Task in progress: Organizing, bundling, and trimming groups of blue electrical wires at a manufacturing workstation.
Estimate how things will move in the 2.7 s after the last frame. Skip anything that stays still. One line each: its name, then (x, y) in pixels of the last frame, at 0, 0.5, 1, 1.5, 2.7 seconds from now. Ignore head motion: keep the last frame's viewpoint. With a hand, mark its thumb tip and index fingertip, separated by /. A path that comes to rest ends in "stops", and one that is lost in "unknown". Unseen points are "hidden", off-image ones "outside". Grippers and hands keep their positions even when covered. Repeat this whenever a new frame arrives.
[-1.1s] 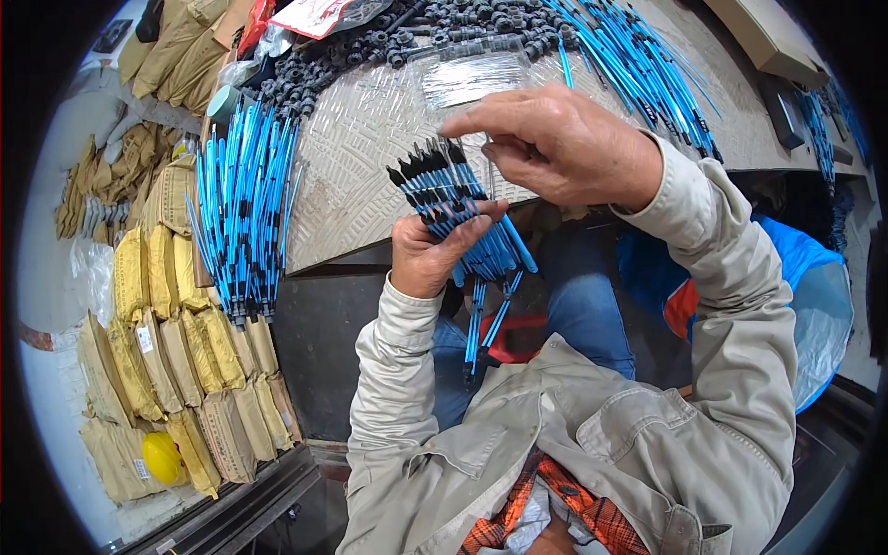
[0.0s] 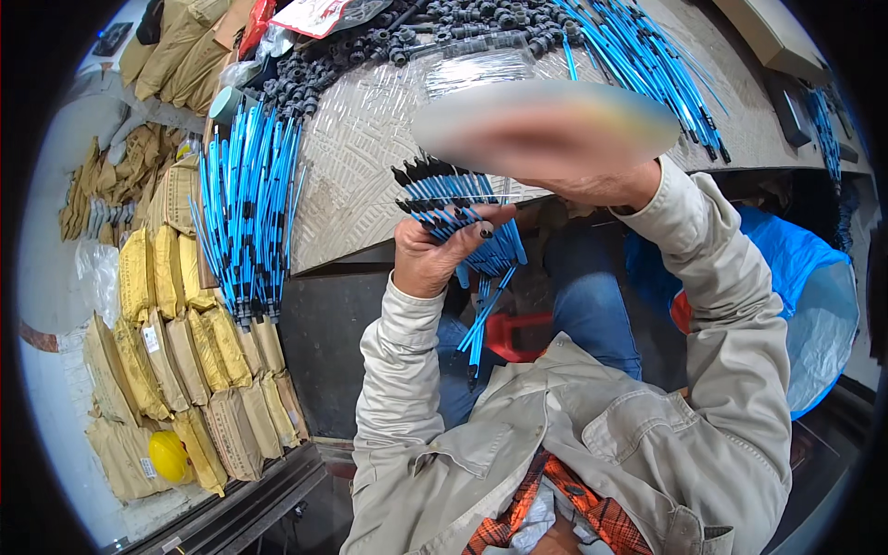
right hand: (500, 168)/(467, 165) (491, 164)/(461, 160) (494, 171)/(463, 164) (492, 171)/(463, 160) (476, 175)/(446, 167)

